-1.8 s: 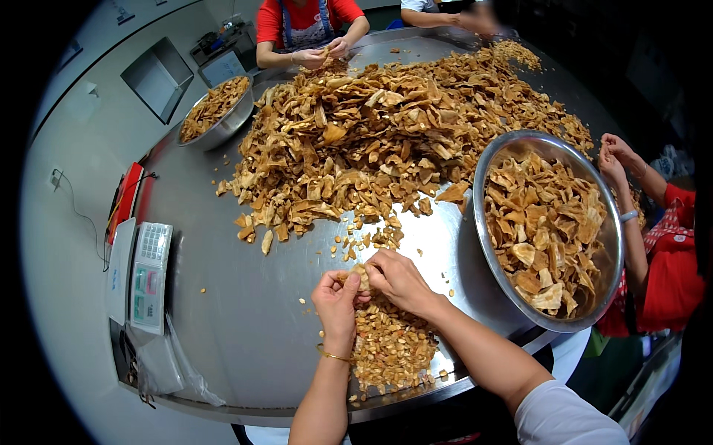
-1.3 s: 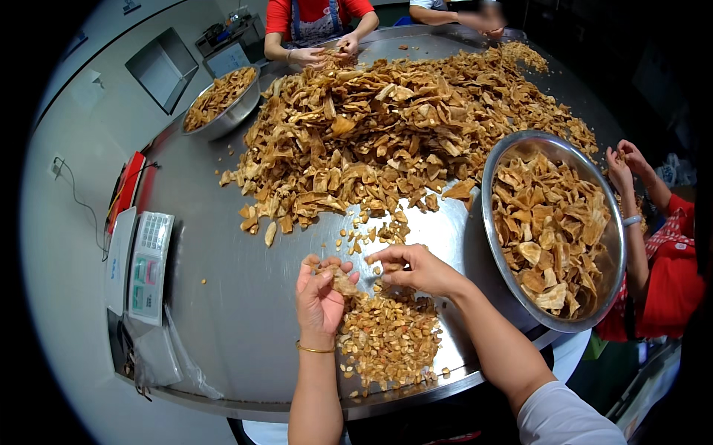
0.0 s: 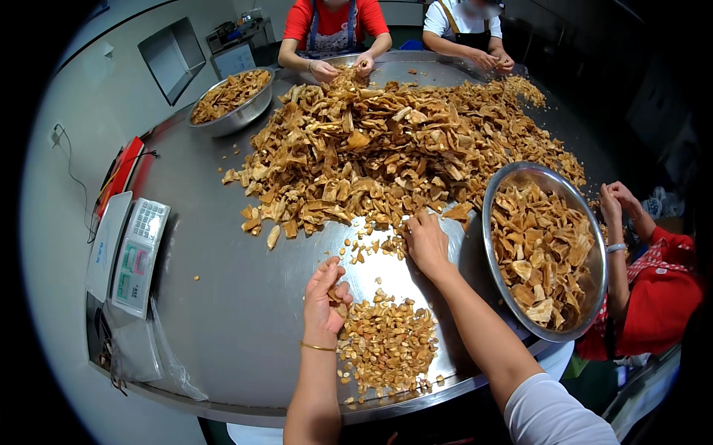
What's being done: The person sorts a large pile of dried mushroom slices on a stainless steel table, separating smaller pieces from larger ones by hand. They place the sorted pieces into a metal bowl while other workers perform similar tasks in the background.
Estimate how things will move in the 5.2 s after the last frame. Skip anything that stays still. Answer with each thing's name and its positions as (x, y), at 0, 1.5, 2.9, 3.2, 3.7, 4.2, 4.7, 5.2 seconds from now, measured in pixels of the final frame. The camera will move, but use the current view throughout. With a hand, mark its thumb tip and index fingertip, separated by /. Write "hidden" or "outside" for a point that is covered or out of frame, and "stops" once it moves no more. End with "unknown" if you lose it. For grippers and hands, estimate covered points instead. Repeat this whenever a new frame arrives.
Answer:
tan dried mushroom slice: (338, 303) (364, 306) hidden hidden hidden hidden hidden hidden
round pale mushroom slice: hidden hidden hidden hidden hidden (375, 261) (379, 270) (377, 276)
left hand: (331, 265)/(335, 260) (367, 272)/(375, 268) (344, 189)/(326, 174) (313, 212)/(292, 201) (332, 220)/(337, 198) (380, 275)/(365, 246) (366, 287)/(366, 286) (380, 290)/(365, 270)
right hand: (412, 233)/(411, 227) (409, 251)/(409, 234) (385, 265)/(380, 257) (384, 266)/(378, 259) (395, 259)/(389, 254) (386, 256)/(377, 255) (388, 267)/(388, 265) (384, 272)/(386, 267)

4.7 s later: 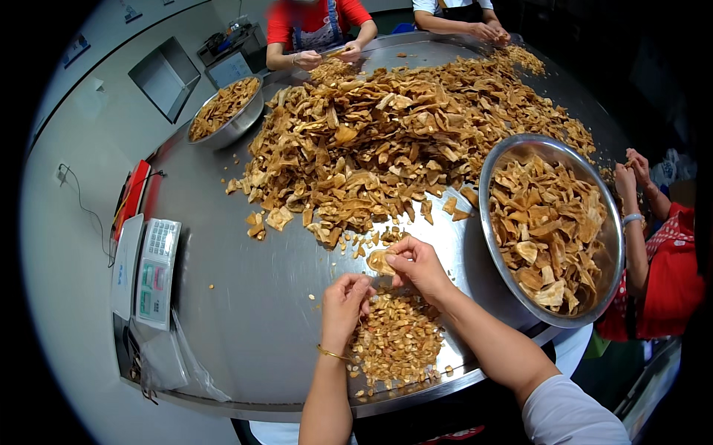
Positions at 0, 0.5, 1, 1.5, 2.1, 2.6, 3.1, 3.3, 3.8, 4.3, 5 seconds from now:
round pale mushroom slice: (380, 261) (377, 268) (378, 276) (380, 263) (376, 264) (378, 265) (377, 270) (378, 267) (386, 254) stops
left hand: (367, 280)/(368, 279) (381, 282)/(363, 263) (375, 276)/(373, 276) (353, 268)/(356, 262) (361, 276)/(358, 273) (366, 279)/(363, 274) (369, 277)/(366, 277) (367, 277)/(366, 277) (362, 277)/(367, 270) (364, 280)/(371, 276) (367, 282)/(372, 280)

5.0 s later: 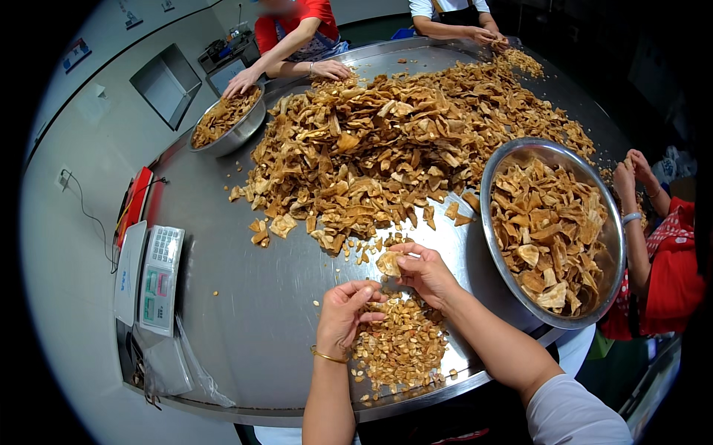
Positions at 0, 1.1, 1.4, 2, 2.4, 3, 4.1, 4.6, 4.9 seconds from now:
round pale mushroom slice: (389, 264) (390, 270) (421, 257) (410, 273) (402, 282) (412, 271) (404, 295) (408, 288) (411, 283)
narrow tan mushroom slice: hidden hidden hidden (370, 223) (368, 262) (397, 255) hidden hidden hidden
flat brown mushroom slice: hidden hidden hidden hidden hidden hidden (380, 284) (374, 278) (391, 253)
left hand: (371, 288)/(376, 286) (372, 290)/(364, 287) (395, 320)/(387, 311) (381, 281)/(366, 263) (359, 276)/(347, 264) (323, 246)/(305, 234) (368, 281)/(362, 258) (361, 279)/(347, 260) (359, 280)/(351, 271)
right hand: (398, 257)/(392, 251) (394, 263)/(384, 256) (414, 241)/(405, 234) (385, 221)/(384, 214) (394, 256)/(387, 250) (401, 250)/(392, 242) (391, 266)/(379, 271) (379, 284)/(378, 275) (393, 260)/(387, 254)

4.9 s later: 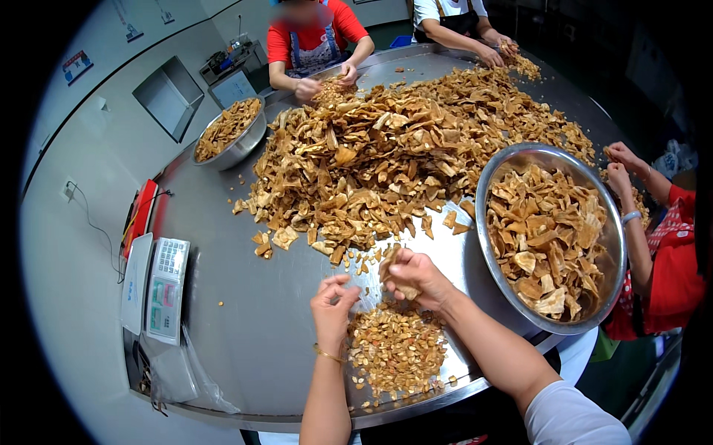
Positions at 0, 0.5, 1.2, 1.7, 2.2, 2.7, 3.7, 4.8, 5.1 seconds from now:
squarish pale mushroom slice: hidden (320, 249) (369, 276) (369, 281) (378, 287) (386, 267) hidden hidden hidden
oblong brown mushroom slice: hidden hidden hidden hidden hidden hidden (361, 268) (365, 280) (390, 273)
left hand: (359, 289)/(351, 281) (327, 258)/(319, 252) (376, 288)/(365, 282) (356, 284)/(363, 280) (365, 281)/(365, 281) (386, 318)/(392, 316) (357, 284)/(347, 270) (342, 268)/(345, 267) (306, 240)/(296, 234)
right hand: (391, 269)/(385, 264) (408, 242)/(395, 246) (380, 276)/(379, 278) (383, 272)/(381, 276) (384, 274)/(386, 277) (401, 254)/(395, 257) (383, 276)/(373, 270) (386, 268)/(384, 271) (396, 261)/(398, 265)

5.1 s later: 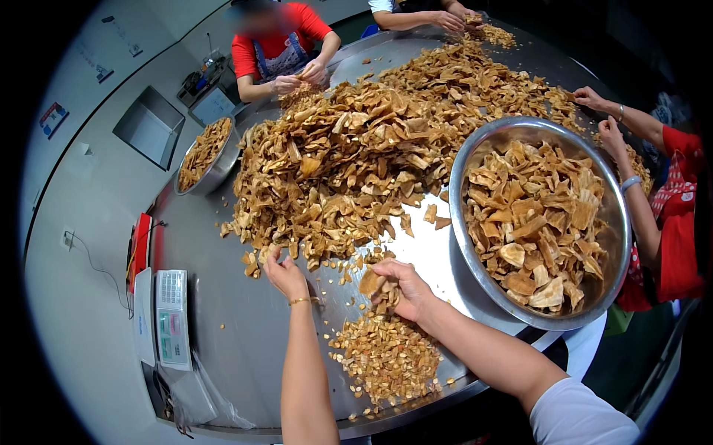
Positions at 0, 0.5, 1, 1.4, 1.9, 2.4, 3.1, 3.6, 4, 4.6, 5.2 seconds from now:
small pale mushroom slice: (265, 255) (342, 280) (360, 301) (349, 294) (347, 289) (358, 303) (353, 312) hidden hidden hidden hidden
left hand: (291, 254)/(281, 249) (344, 292)/(331, 282) (352, 304)/(350, 298) (340, 298)/(330, 293) (342, 297)/(324, 283) (353, 302)/(348, 296) (337, 293)/(334, 294) (370, 312)/(361, 314) (352, 315)/(348, 305) (364, 318)/(356, 313) (367, 306)/(364, 301)
right hand: (376, 268)/(379, 271) (360, 280)/(357, 275) (364, 287)/(360, 291) (356, 293)/(354, 279) (356, 298)/(356, 289) (365, 311)/(359, 305) (364, 312)/(352, 304) (582, 171)/(568, 166) (545, 169)/(544, 161) (583, 213)/(578, 203) (382, 247)/(382, 237)

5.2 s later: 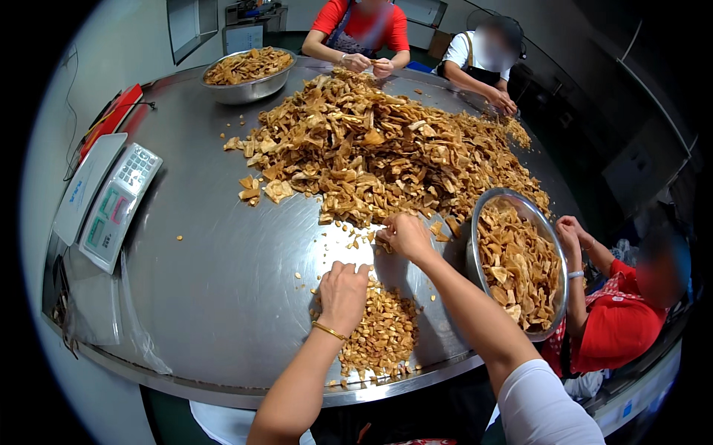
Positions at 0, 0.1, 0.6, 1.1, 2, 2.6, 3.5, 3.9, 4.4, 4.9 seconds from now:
small golden mushroom piece: (384, 235) (381, 238) (371, 269) (371, 272) hidden hidden hidden hidden hidden hidden
golden dried mushroom slice: hidden hidden hidden hidden (346, 198) (363, 233) (368, 257) (362, 263) (367, 265) (398, 254)
left hand: (364, 278)/(362, 272) (362, 277)/(362, 270) (366, 270)/(361, 265) (374, 282)/(365, 262) (366, 273)/(366, 264) (352, 253)/(344, 240) (348, 259)/(348, 253) (360, 266)/(357, 256) (363, 263)/(359, 257) (329, 227)/(331, 209)
right hand: (386, 236)/(388, 228) (385, 239)/(388, 232) (375, 268)/(373, 251) (379, 263)/(370, 254) (351, 196)/(347, 189) (363, 241)/(373, 232) (377, 259)/(374, 250) (370, 266)/(365, 262) (374, 265)/(379, 257) (399, 243)/(396, 245)

